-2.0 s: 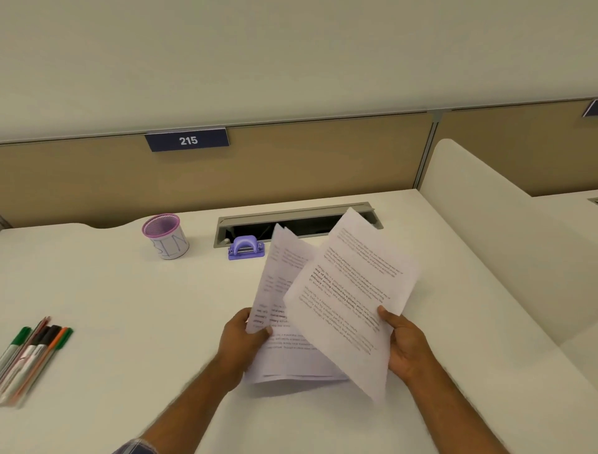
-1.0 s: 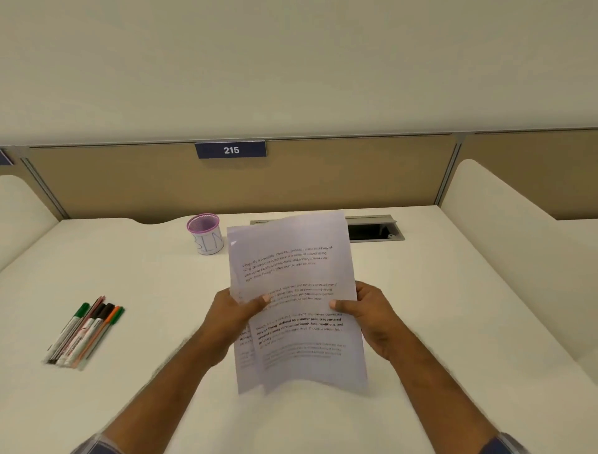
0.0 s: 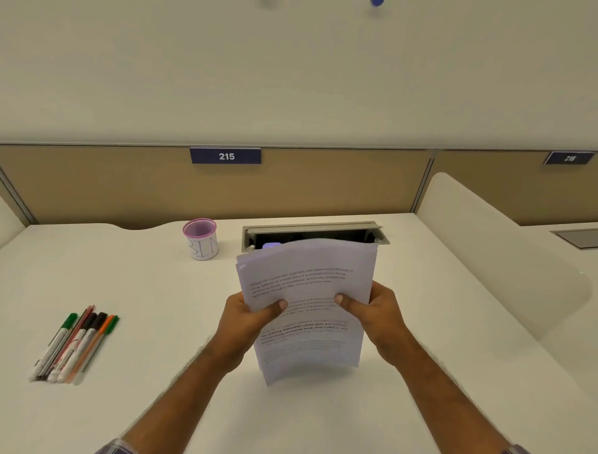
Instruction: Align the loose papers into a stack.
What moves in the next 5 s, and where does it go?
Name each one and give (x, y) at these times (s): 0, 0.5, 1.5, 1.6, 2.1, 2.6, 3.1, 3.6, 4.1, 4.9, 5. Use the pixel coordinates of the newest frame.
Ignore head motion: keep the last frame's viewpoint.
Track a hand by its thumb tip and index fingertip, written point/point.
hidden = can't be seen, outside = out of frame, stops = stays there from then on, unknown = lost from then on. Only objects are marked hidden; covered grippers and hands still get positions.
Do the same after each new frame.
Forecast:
stack of printed white papers: (308, 305) (317, 283) (343, 298) (341, 310) (335, 280) (335, 299) (332, 312) (329, 307) (330, 276) (355, 282) (353, 289)
left hand: (286, 303)/(284, 287) (301, 295)/(297, 284) (238, 286)/(248, 281) (259, 284)/(267, 280) (287, 280)/(288, 274) (292, 314)/(289, 308) (287, 329)/(285, 320) (285, 319)/(285, 313) (303, 307)/(294, 293) (299, 266)/(294, 261) (313, 261)/(309, 257)
right hand: (335, 295)/(336, 282) (361, 305)/(360, 294) (391, 304)/(383, 289) (389, 308)/(380, 292) (377, 293)/(379, 285) (380, 313)/(382, 305) (375, 335)/(374, 323) (379, 320)/(380, 311) (376, 289)/(361, 285) (383, 286)/(372, 268) (378, 292)/(367, 273)

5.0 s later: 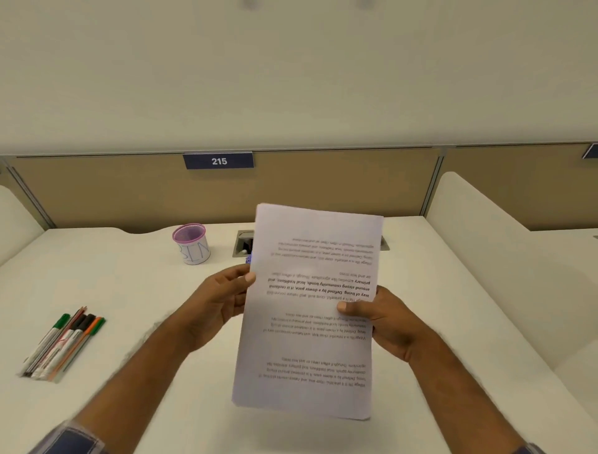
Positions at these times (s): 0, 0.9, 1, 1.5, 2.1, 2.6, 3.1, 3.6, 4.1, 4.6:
stack of printed white papers: (309, 304) (313, 307) (312, 304) (309, 318) (278, 276) (305, 290) (295, 328) (303, 326) (306, 329) (303, 335)
left hand: (259, 275)/(269, 268) (283, 307)/(288, 298) (282, 307)/(286, 296) (280, 324)/(285, 318) (262, 299)/(258, 279) (235, 297)/(243, 286) (235, 309)/(247, 302) (253, 321)/(258, 326) (258, 344)/(262, 332) (252, 341)/(258, 335)
right hand: (337, 309)/(329, 287) (337, 312)/(334, 302) (338, 310)/(335, 299) (330, 330)/(327, 321) (341, 317)/(340, 305) (352, 314)/(353, 295) (350, 326)/(347, 307) (348, 332)/(350, 320) (352, 340)/(355, 330) (352, 342)/(357, 330)

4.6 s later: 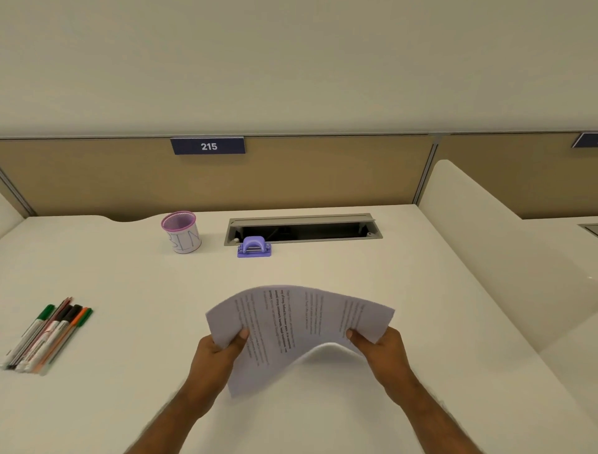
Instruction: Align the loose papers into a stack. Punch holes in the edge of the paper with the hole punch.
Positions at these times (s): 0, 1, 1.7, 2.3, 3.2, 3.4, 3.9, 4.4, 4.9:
stack of printed white papers: (297, 323) (307, 297) (308, 313) (306, 311) (308, 313) (309, 312) (311, 313) (316, 338) (334, 349)
purple hole punch: (254, 247) (254, 247) (254, 247) (254, 247) (254, 247) (259, 245) (253, 265) (241, 347) (262, 357)
left hand: (246, 330)/(252, 324) (274, 330)/(273, 320) (260, 290)/(273, 294) (272, 295)/(276, 296) (248, 245)/(248, 227) (256, 250)/(255, 231) (253, 262)/(246, 264) (240, 340)/(238, 347) (260, 344)/(257, 354)
right hand: (347, 329)/(352, 318) (319, 310)/(323, 292) (327, 320)/(322, 303) (330, 308)/(325, 299) (333, 310)/(331, 303) (332, 310)/(330, 302) (333, 311)/(331, 303) (339, 334)/(336, 327) (357, 346)/(355, 338)

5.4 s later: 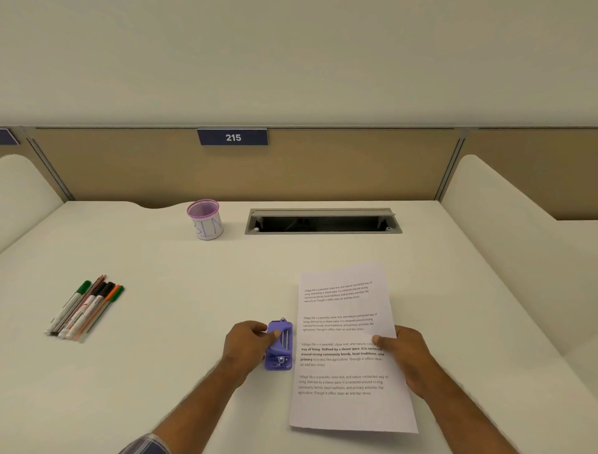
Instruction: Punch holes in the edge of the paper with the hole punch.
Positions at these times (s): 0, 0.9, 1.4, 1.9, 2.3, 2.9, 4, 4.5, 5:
stack of printed white papers: (348, 343) (328, 353) stops
purple hole punch: (278, 344) (277, 345) (279, 344) (281, 354) (282, 356) (284, 352) (281, 343) (278, 341) (274, 337)
left hand: (279, 332)/(269, 333) (280, 333)/(273, 339) (278, 314)/(267, 322) (287, 298)/(272, 304) (287, 298)/(271, 303) (287, 301)/(273, 303) (281, 292)/(275, 307) (279, 329)/(272, 338) (270, 328)/(271, 331)
right hand: (372, 340)/(370, 333) (349, 346)/(347, 337) (345, 342)/(344, 334) (348, 345)/(345, 335) stops

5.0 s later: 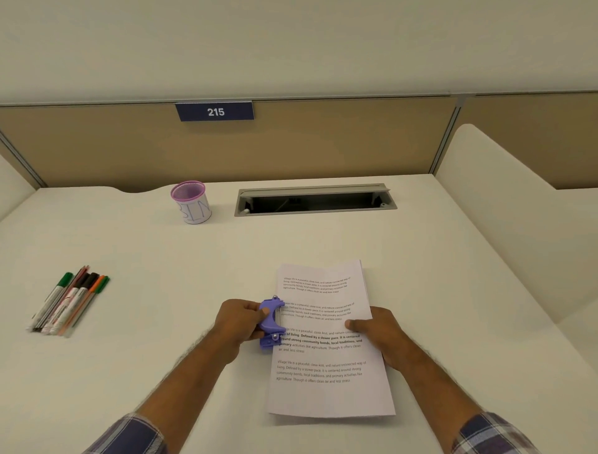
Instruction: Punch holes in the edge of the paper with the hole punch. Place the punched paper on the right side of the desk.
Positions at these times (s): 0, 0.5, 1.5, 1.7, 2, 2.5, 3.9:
stack of printed white papers: (326, 335) (329, 336) (333, 327) (345, 308) (339, 268) (352, 264) (344, 259)
purple hole punch: (271, 323) (256, 312) (256, 306) stops
left hand: (266, 312)/(267, 315) (247, 301)/(249, 304) (252, 298)/(251, 301) (252, 278)/(242, 278) (301, 255)/(303, 253) (318, 267)/(324, 260) (244, 234)/(265, 235)
right hand: (346, 327)/(343, 316) (346, 326)/(343, 315) (351, 319)/(349, 309) (363, 301)/(359, 291) (364, 267)/(361, 253) (378, 281)/(380, 269) (402, 282)/(397, 262)

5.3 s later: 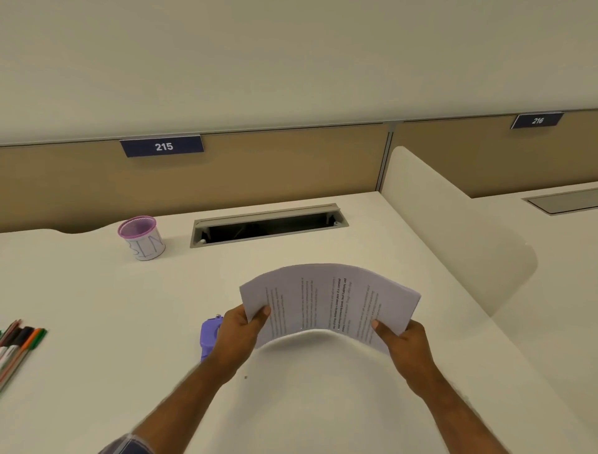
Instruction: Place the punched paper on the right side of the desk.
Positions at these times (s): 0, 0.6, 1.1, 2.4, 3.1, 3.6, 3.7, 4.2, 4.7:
stack of printed white papers: (327, 301) (332, 279) (313, 286) (358, 243) (399, 241) (396, 253) (397, 255) (396, 254) (401, 253)
left hand: (265, 305)/(269, 300) (269, 289)/(240, 284) (292, 318)/(293, 305) (327, 285)/(329, 276) (372, 267)/(377, 264) (370, 273)/(359, 266) (366, 273)/(358, 266) (369, 277)/(359, 268) (311, 289)/(304, 279)
right hand: (373, 321)/(374, 312) (360, 318)/(360, 298) (338, 322)/(342, 304) (400, 273)/(400, 265) (434, 252)/(431, 247) (433, 267)/(429, 263) (435, 267)/(430, 264) (431, 269)/(444, 264) (379, 286)/(388, 269)

